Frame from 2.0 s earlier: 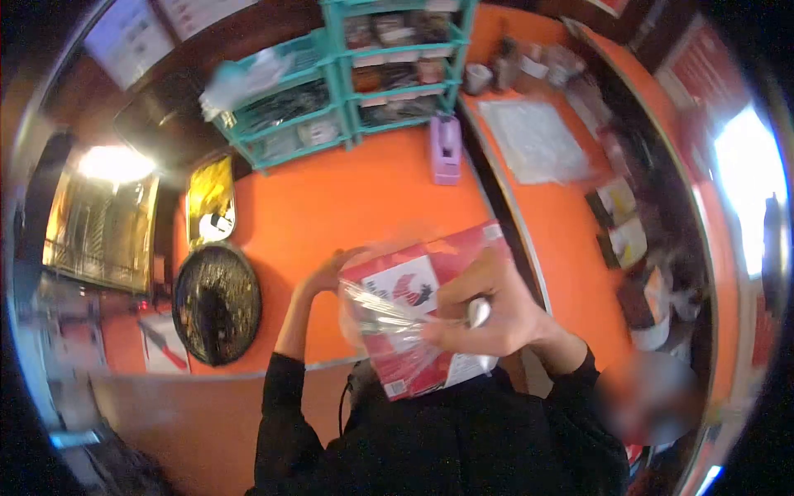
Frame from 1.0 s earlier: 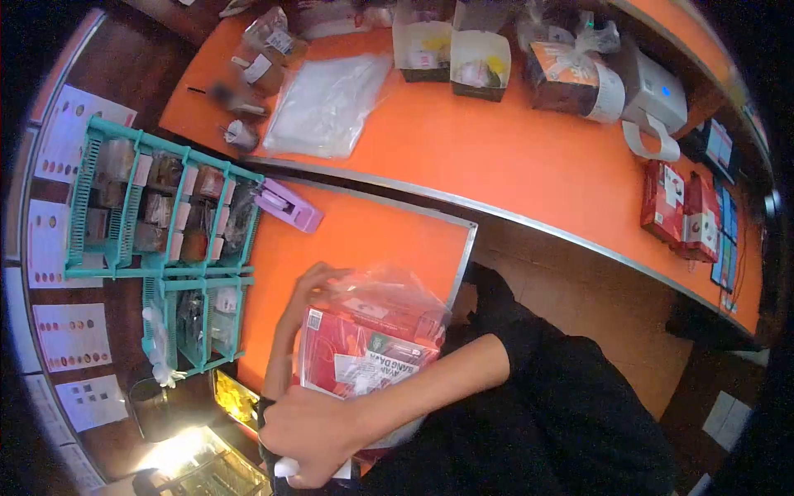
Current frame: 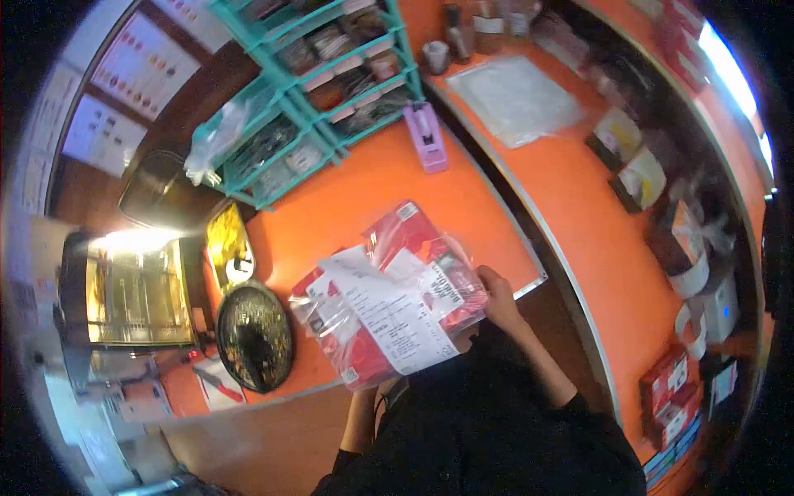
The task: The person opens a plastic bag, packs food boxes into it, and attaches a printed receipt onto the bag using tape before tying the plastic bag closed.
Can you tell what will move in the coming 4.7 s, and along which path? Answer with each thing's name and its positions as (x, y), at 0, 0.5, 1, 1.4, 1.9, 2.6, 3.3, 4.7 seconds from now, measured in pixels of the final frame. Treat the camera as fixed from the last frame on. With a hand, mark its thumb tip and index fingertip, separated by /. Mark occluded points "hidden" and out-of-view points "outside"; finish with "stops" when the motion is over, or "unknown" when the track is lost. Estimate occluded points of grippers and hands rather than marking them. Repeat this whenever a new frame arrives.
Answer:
clear plastic bag of red food boxes with receipt: (391, 298) (392, 298) (389, 296) (391, 296) (389, 295) (384, 291) (374, 303) (394, 302)
left hand: (361, 326)/(371, 312) (353, 359)/(352, 343) (361, 371)/(352, 376) (357, 379)/(347, 359) (306, 322)/(311, 316) (365, 389)/(347, 367) (330, 394)/(312, 381) (254, 346)/(259, 309)
right hand: (471, 287)/(471, 282) (485, 254)/(487, 267) (478, 267)/(475, 263) (453, 228)/(448, 231) (423, 210)/(420, 191) (479, 270)/(465, 238) (482, 233)/(477, 237) (307, 281)/(323, 246)

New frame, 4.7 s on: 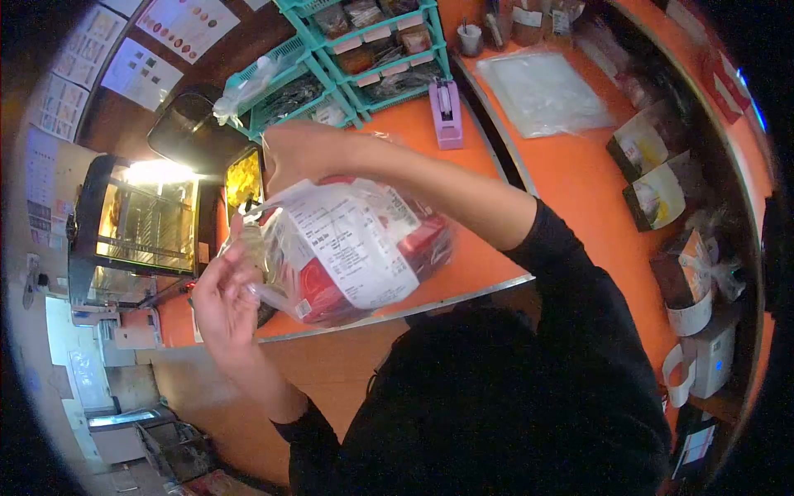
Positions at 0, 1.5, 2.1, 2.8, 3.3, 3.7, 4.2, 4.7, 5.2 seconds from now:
clear plastic bag of red food boxes with receipt: (354, 246) (315, 218) (350, 191) (360, 192) (350, 188) (343, 188) (348, 187) (347, 186) (339, 208)
thin translucent plastic tie: hidden hidden hidden hidden hidden hidden hidden (425, 105) (350, 183)
left hand: (219, 256)/(235, 228) (261, 163)/(308, 166) (329, 181)/(344, 199) (308, 209)/(336, 204) (306, 204)/(343, 196) (313, 186)/(347, 181) (322, 180)/(352, 177) (309, 190)/(343, 187) (306, 207)/(341, 188)
right hand: (276, 207)/(300, 182) (292, 173)/(304, 172) (452, 85)/(455, 89) (467, 31)/(472, 31) (463, 36)/(467, 29) (471, 26)/(473, 24) (471, 12)/(474, 9) (444, 69)/(443, 70) (364, 168)/(362, 168)

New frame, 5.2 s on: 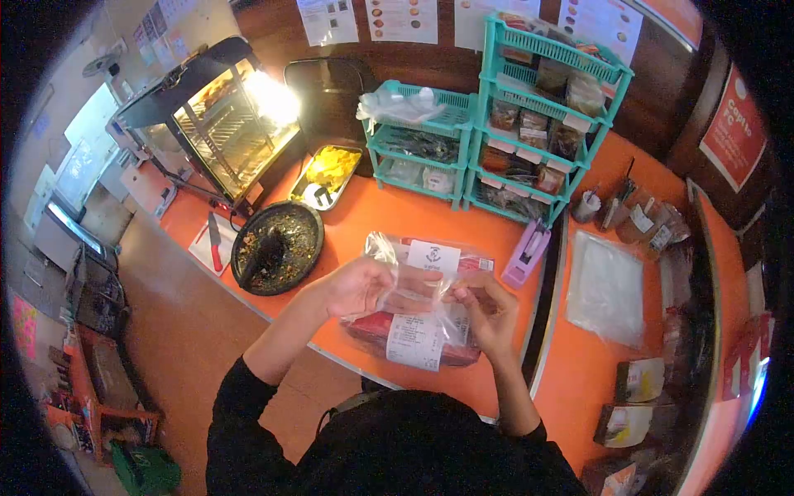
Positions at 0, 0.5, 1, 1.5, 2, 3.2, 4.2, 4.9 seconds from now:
clear plastic bag of red food boxes with receipt: (418, 301) (403, 303) (413, 297) (409, 297) (399, 291) (409, 275) (412, 276) (468, 319)
thin translucent plastic tie: (440, 291) (429, 294) (427, 292) (426, 281) (416, 282) (423, 281) (423, 286) hidden
left hand: (396, 282)/(428, 284) (365, 273)/(380, 274) (383, 297)/(387, 287) (388, 282)/(386, 274) (408, 278)/(407, 277) (412, 283)/(413, 280) (418, 288)/(416, 283) (415, 291)/(415, 283)
right hand: (460, 291)/(457, 288) (448, 291)/(446, 291) (445, 292)/(442, 290) (446, 288)/(443, 282) (432, 292)/(430, 280) (431, 286)/(434, 277) (434, 290)/(435, 280) (439, 297)/(438, 283)

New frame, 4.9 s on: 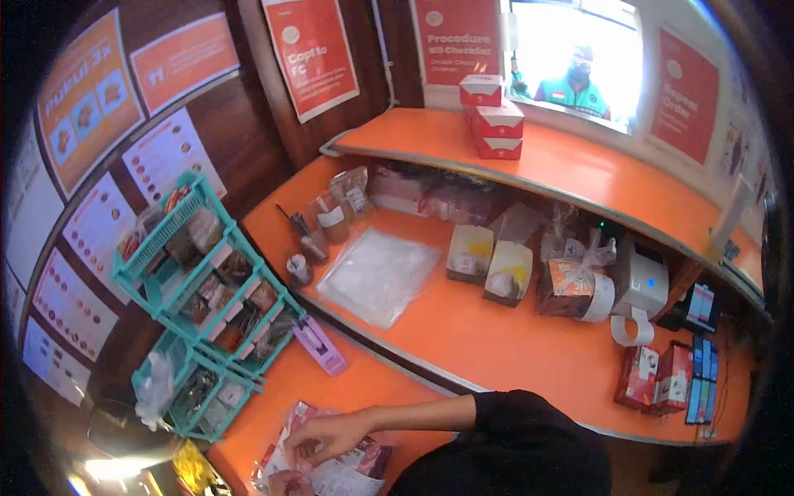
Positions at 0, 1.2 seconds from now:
clear plastic bag of red food boxes with receipt: (325, 461) (420, 482)
left hand: (303, 478)/(297, 475) (407, 488)/(380, 485)
right hand: (310, 467)/(297, 464) (575, 372)/(567, 375)

